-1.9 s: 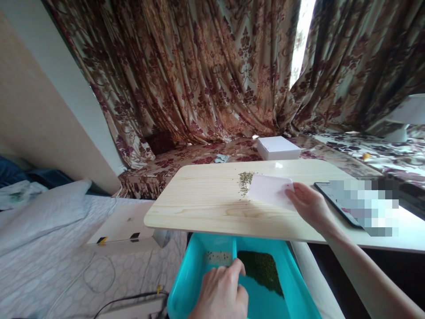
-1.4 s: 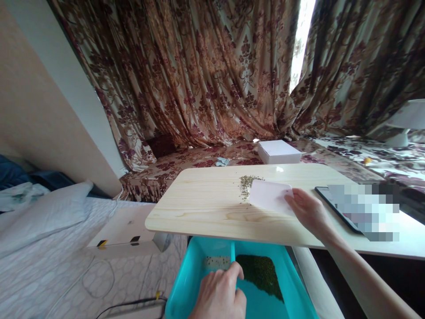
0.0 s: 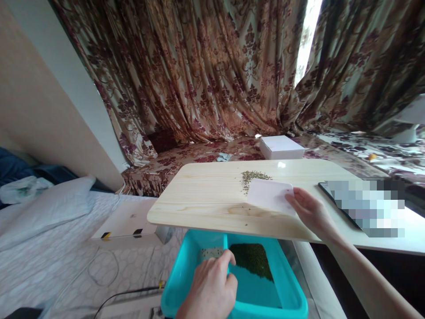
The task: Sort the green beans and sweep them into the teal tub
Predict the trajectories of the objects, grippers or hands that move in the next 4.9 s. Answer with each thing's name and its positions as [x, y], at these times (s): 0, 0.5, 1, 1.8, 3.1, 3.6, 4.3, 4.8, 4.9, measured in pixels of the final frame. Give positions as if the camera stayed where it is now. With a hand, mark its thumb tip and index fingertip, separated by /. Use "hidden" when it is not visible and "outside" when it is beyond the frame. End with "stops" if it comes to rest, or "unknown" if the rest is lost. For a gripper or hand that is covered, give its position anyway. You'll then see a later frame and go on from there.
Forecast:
white plastic scraper card: [271, 197] [263, 217] [257, 196] [278, 190] [264, 201] [254, 218] [274, 183] [268, 186] [267, 188]
teal two-compartment tub: [236, 275] [232, 275] [228, 273] [244, 278] [266, 283] [263, 283] [236, 272] stops
left hand: [225, 275]/[234, 266] [223, 274]/[231, 264] [218, 272]/[228, 263] [234, 280]/[243, 270] [263, 291]/[268, 281] [258, 291]/[264, 282] [227, 275]/[235, 264] stops
right hand: [282, 194]/[283, 194] [278, 210]/[274, 210] [269, 193]/[269, 195] [293, 189]/[293, 188] [276, 200]/[278, 200] [266, 214]/[271, 216] [285, 184]/[286, 182] [278, 184]/[280, 184] [277, 185]/[279, 184]

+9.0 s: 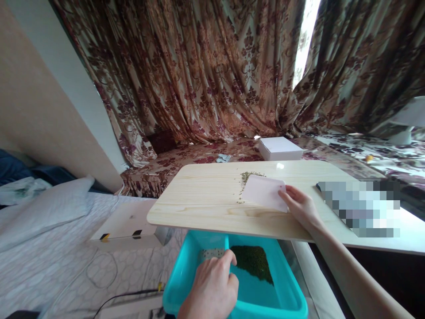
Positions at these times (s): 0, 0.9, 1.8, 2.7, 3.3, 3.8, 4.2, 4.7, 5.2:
white plastic scraper card: [264, 193] [265, 194] [262, 191] [264, 193] [261, 193] [262, 193] [261, 194] [261, 193] [255, 191]
teal two-compartment tub: [236, 276] [236, 276] [235, 277] [228, 274] [228, 275] [228, 275] [227, 275] [226, 275] [218, 271]
left hand: [226, 276]/[235, 267] [226, 276]/[235, 267] [227, 277]/[235, 266] [219, 274]/[228, 264] [219, 274]/[228, 264] [220, 274]/[228, 264] [219, 273]/[228, 264] [217, 273]/[226, 264] [210, 267]/[219, 259]
right hand: [275, 189]/[276, 189] [276, 190]/[276, 189] [272, 189]/[274, 187] [273, 192]/[276, 190] [271, 192]/[273, 190] [272, 191]/[275, 190] [272, 193]/[273, 191] [271, 192]/[272, 191] [264, 189]/[268, 189]

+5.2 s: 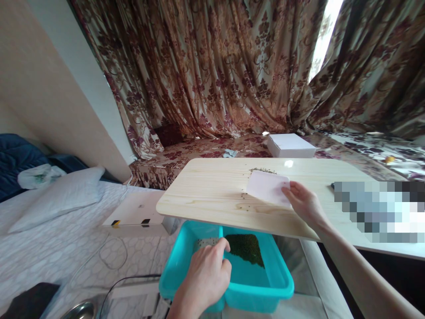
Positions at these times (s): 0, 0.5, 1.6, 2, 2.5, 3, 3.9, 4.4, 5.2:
white plastic scraper card: [268, 188] [266, 209] [253, 215] [291, 184] [277, 183] [273, 183] [265, 183] [285, 192] [269, 188]
teal two-compartment tub: [228, 264] [227, 263] [222, 262] [256, 270] [258, 273] [259, 273] [258, 274] [255, 270] [248, 268]
small pile of green mung beans: [260, 170] [263, 175] [263, 175] [263, 175] [259, 173] [256, 173] [249, 185] [261, 174] [257, 170]
left hand: [221, 260]/[229, 252] [219, 259]/[228, 251] [216, 258]/[224, 250] [246, 272]/[255, 263] [250, 277]/[259, 268] [251, 275]/[259, 267] [249, 275]/[258, 267] [247, 272]/[255, 264] [239, 269]/[248, 261]
right hand: [278, 186]/[281, 186] [280, 203]/[277, 206] [265, 206]/[266, 210] [304, 184]/[307, 183] [288, 182]/[289, 181] [284, 181]/[285, 180] [273, 180]/[275, 180] [297, 192]/[299, 190] [280, 185]/[283, 186]

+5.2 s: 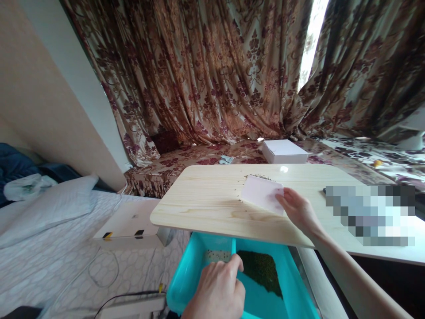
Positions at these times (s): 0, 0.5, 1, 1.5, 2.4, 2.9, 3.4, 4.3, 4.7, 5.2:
white plastic scraper card: [262, 195] [256, 196] [272, 202] [270, 192] [280, 192] [273, 191] [277, 194] [270, 194] [266, 194] [271, 195]
teal two-compartment tub: [242, 280] [224, 276] [227, 277] [239, 281] stops
left hand: [232, 281]/[242, 272] [215, 273]/[225, 264] [218, 274]/[227, 265] [229, 281]/[238, 271] stops
right hand: [271, 192]/[274, 192] [265, 192]/[267, 194] [285, 200]/[285, 201] [281, 190]/[282, 189] [293, 193]/[292, 190] [285, 190]/[284, 188] [292, 193]/[290, 191] [283, 193]/[283, 192] [278, 192]/[279, 190] [281, 194]/[283, 192]

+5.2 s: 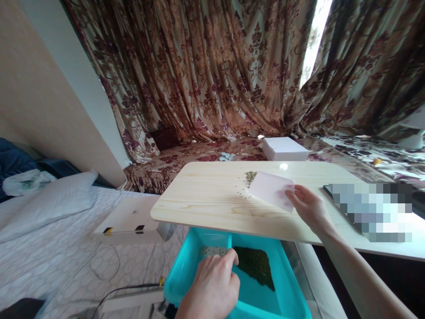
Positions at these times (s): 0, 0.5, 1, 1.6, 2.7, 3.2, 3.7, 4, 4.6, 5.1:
white plastic scraper card: [272, 191] [273, 194] [271, 194] [269, 193] [267, 192] [263, 190] [256, 187] [256, 191] [261, 195] [261, 200]
teal two-compartment tub: [238, 276] [238, 276] [238, 276] [238, 275] [237, 275] [236, 274] [234, 273] [232, 273] [222, 272] [222, 271]
left hand: [228, 274]/[238, 266] [228, 273]/[237, 265] [228, 273]/[237, 265] [228, 274]/[237, 265] [227, 273]/[236, 265] [226, 273]/[235, 263] [224, 271]/[234, 263] [223, 270]/[232, 261] [214, 266]/[224, 257] [213, 265]/[221, 255]
right hand: [282, 190]/[284, 188] [283, 193]/[286, 191] [281, 194]/[284, 192] [279, 193]/[281, 191] [278, 192]/[279, 189] [273, 189]/[273, 187] [265, 186]/[267, 185] [265, 190]/[266, 189] [270, 195]/[274, 194] [271, 201]/[274, 199]

